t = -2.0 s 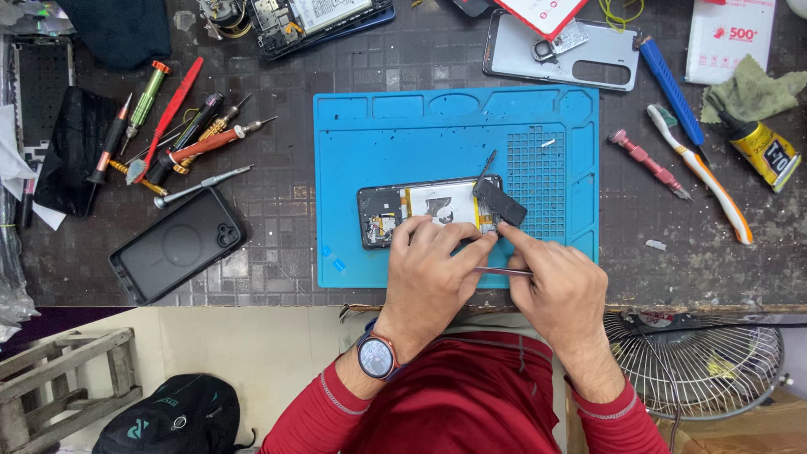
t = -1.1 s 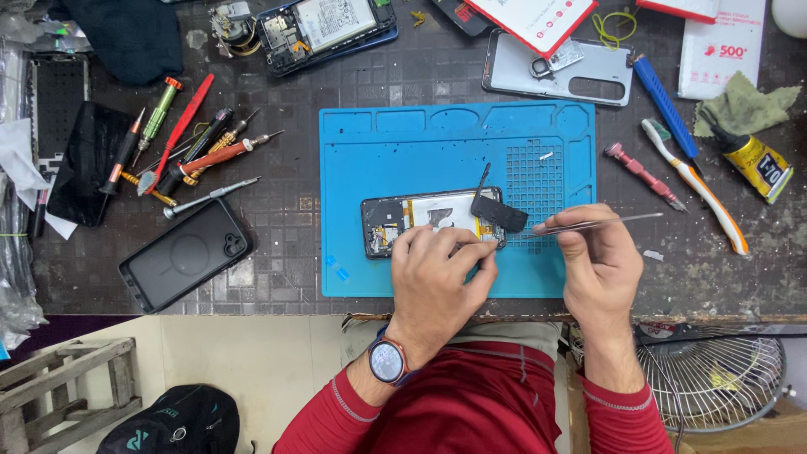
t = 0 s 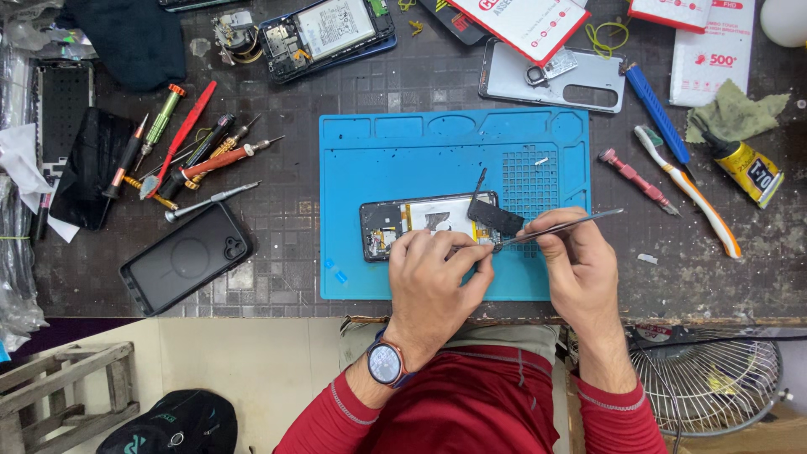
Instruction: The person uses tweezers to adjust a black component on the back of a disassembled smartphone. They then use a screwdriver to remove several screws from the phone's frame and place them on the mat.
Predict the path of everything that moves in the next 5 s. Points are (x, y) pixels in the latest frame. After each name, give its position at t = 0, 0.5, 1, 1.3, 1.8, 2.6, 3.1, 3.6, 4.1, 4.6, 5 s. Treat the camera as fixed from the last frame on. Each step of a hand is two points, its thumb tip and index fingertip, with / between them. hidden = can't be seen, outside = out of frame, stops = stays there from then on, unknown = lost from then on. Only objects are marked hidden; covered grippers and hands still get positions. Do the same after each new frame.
metal tweezers: (561, 227) (563, 227) (564, 225) (564, 225) (561, 224) (567, 219) (574, 216) (514, 242) (524, 233) (539, 211) (536, 214)
left hand: (487, 257)/(485, 250) (486, 256)/(486, 249) (486, 257)/(486, 245) (487, 261)/(490, 247) (482, 272)/(490, 247) (487, 283)/(485, 243) (478, 282)/(487, 243) (477, 280)/(491, 243) (473, 282)/(491, 242) stops
right hand: (539, 234)/(537, 227) (540, 232)/(538, 226) (542, 230)/(539, 225) (541, 228)/(538, 225) (539, 227)/(537, 224) (544, 224)/(541, 219) (554, 223)/(541, 218) (508, 245)/(500, 225) (517, 235)/(510, 220) (501, 233)/(526, 213) (500, 235)/(526, 214)

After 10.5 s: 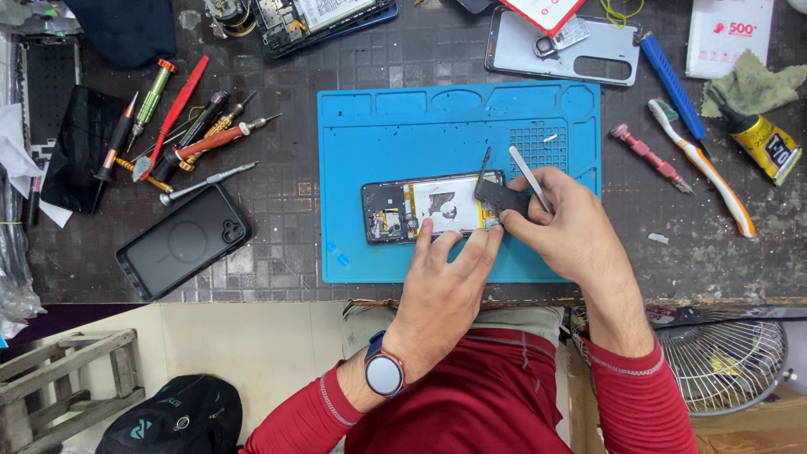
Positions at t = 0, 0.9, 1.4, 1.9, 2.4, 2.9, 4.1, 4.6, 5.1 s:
metal tweezers: (537, 189) (534, 189) (535, 187) (532, 188) (533, 188) (531, 187) (547, 193) (563, 204) (565, 204)
left hand: (478, 272)/(496, 226) (481, 271)/(496, 225) (482, 265)/(489, 226) (464, 248)/(459, 207) (462, 241)/(455, 198) (465, 239)/(459, 198) (467, 239)/(459, 195) (473, 249)/(499, 224) (476, 247)/(498, 221)
right hand: (507, 216)/(517, 192) (506, 216)/(513, 191) (505, 215)/(518, 190) (503, 219)/(513, 193) (505, 217)/(512, 192) (504, 219)/(512, 192) (519, 217)/(533, 192) (536, 216)/(541, 203) (538, 214)/(543, 204)

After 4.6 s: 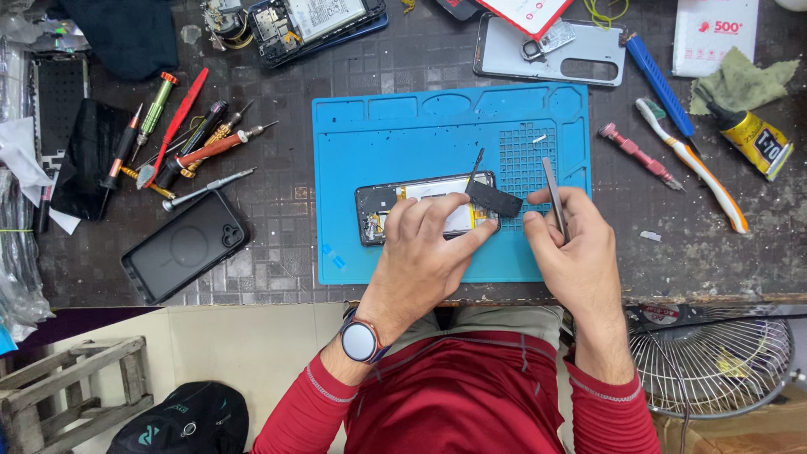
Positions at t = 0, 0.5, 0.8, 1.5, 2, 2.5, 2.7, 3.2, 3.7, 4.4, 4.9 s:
metal tweezers: (556, 203) (558, 204) (564, 202) (564, 206) (549, 215) (529, 243) (516, 278) (520, 314) (514, 310) (507, 293) (508, 297)
disassembled smartphone with white battery: (426, 208) (429, 208) (428, 209) (428, 209) (430, 205) (429, 214) (439, 231) (448, 233) (449, 228) stops
flat black component with thin arm: (494, 198) (494, 198) (494, 198) (494, 198) (494, 193) (496, 201) (493, 227) (502, 243) (500, 236) stops
left hand: (468, 249)/(492, 223) (471, 246)/(492, 220) (477, 250)/(491, 223) (456, 246)/(436, 171) (436, 241)/(448, 181) (422, 226)/(446, 201) (416, 238)/(446, 220) (433, 237)/(454, 230) (430, 232)/(451, 224) stops
right hand: (529, 215)/(535, 203) (532, 214)/(537, 204) (545, 208)/(538, 202) (539, 218)/(540, 206) (508, 241)/(531, 198) (496, 235)/(502, 219) (488, 264)/(500, 247) (483, 281)/(498, 265) (484, 278)/(495, 257) (487, 275)/(496, 257) (493, 270)/(494, 256)

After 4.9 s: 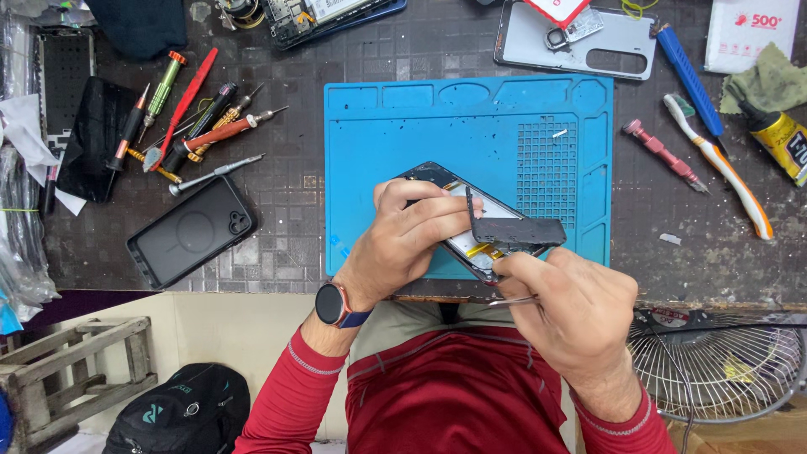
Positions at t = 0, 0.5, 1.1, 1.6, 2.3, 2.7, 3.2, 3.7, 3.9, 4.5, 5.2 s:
metal tweezers: (522, 300) (541, 298) (518, 284) (513, 281) (519, 273) (516, 274) (512, 281) (526, 272) (531, 271) (523, 281) (550, 247)
disassembled smartphone with white battery: (464, 223) (465, 224) (461, 222) (461, 220) (460, 220) (459, 220) (460, 220) (460, 218) (460, 217) (462, 216) (452, 209)
flat black component with thin arm: (517, 231) (519, 233) (516, 227) (517, 225) (516, 227) (515, 227) (515, 226) (516, 222) (516, 222) (516, 219) (510, 199)
left hand: (444, 227)/(470, 219) (450, 229)/(471, 222) (449, 227)/(473, 221) (450, 228)/(476, 219) (453, 231)/(475, 222) (453, 230)/(475, 222) (452, 229)/(474, 221) (454, 229)/(478, 217) (454, 229)/(477, 218) (454, 229)/(478, 215) (455, 244)/(470, 212)
right hand: (507, 271)/(510, 258) (504, 273)/(522, 258) (510, 281)/(521, 263) (505, 283)/(519, 264) (509, 275)/(522, 259) (512, 275)/(520, 257) (510, 282)/(516, 257) (514, 266)/(525, 252) (512, 265)/(526, 250) (519, 270)/(520, 253) (531, 245)/(546, 231)

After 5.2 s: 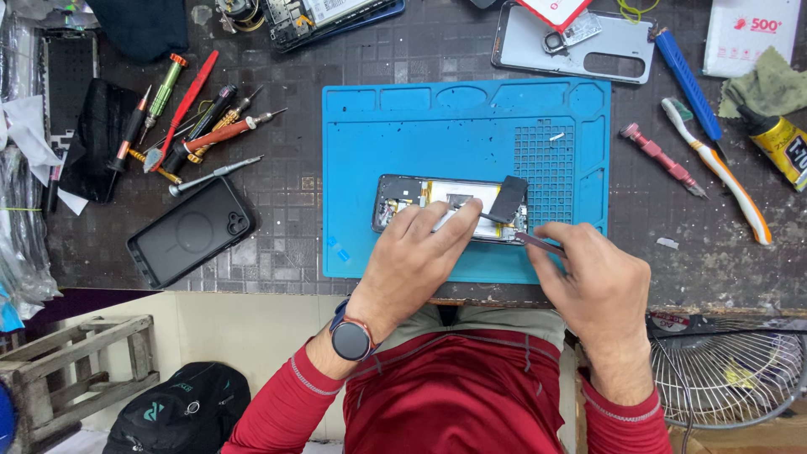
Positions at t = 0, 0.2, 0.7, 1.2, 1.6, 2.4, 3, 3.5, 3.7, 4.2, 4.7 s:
metal tweezers: (547, 247) (552, 248) (570, 218) (564, 209) (575, 222) stops
left hand: (453, 244)/(468, 212) (450, 252)/(466, 216) (452, 255)/(466, 217) (438, 255)/(466, 212) (436, 257)/(453, 229) (460, 270)/(477, 247) (463, 269)/(477, 244) (454, 265)/(468, 240) stops
right hand: (529, 246)/(543, 231) (531, 251)/(550, 237) (574, 242)/(572, 211) (546, 250)/(564, 222) (511, 272)/(519, 246) (495, 289)/(491, 256) (499, 286)/(503, 255) (506, 293)/(510, 256) (502, 293)/(497, 255) (496, 291)/(481, 257) (500, 249)/(554, 193)

